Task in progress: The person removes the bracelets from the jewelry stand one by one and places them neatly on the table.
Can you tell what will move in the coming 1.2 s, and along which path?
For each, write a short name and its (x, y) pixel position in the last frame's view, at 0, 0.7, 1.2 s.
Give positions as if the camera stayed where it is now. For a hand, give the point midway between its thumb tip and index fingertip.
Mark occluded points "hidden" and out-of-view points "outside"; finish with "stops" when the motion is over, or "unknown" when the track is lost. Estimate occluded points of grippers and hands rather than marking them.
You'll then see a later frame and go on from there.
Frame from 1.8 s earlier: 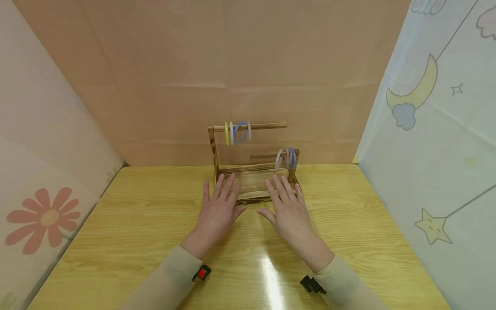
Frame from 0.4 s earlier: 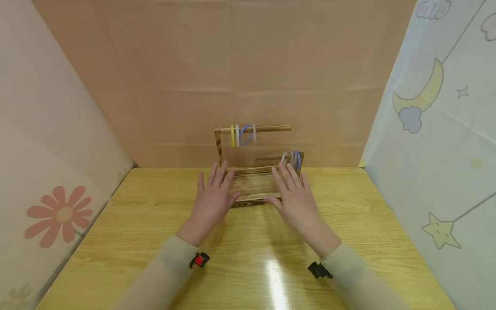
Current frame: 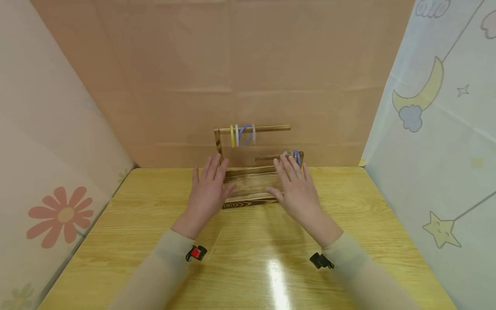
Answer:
left hand: (233, 173) (224, 155) (221, 144)
right hand: (275, 176) (276, 161) (274, 148)

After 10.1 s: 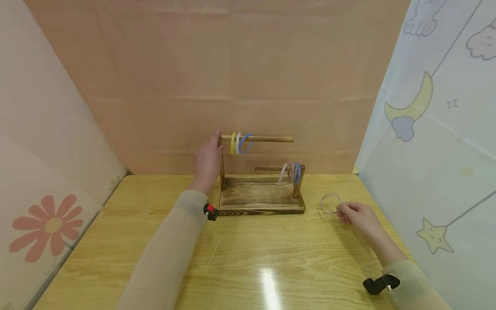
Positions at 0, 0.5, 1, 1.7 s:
translucent pale pink bracelet: (330, 206) (331, 215) (328, 220) (299, 222)
right hand: (344, 211) (346, 219) (342, 225) (316, 227)

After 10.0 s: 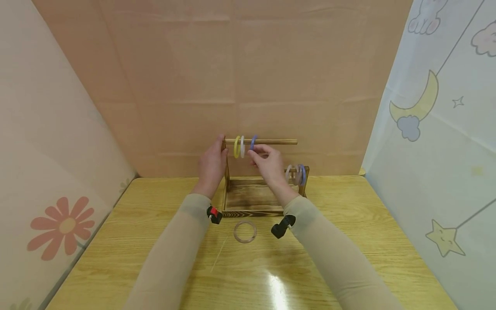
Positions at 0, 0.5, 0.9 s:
blue bracelet: (253, 145) (260, 145) (266, 145)
right hand: (252, 150) (259, 149) (265, 149)

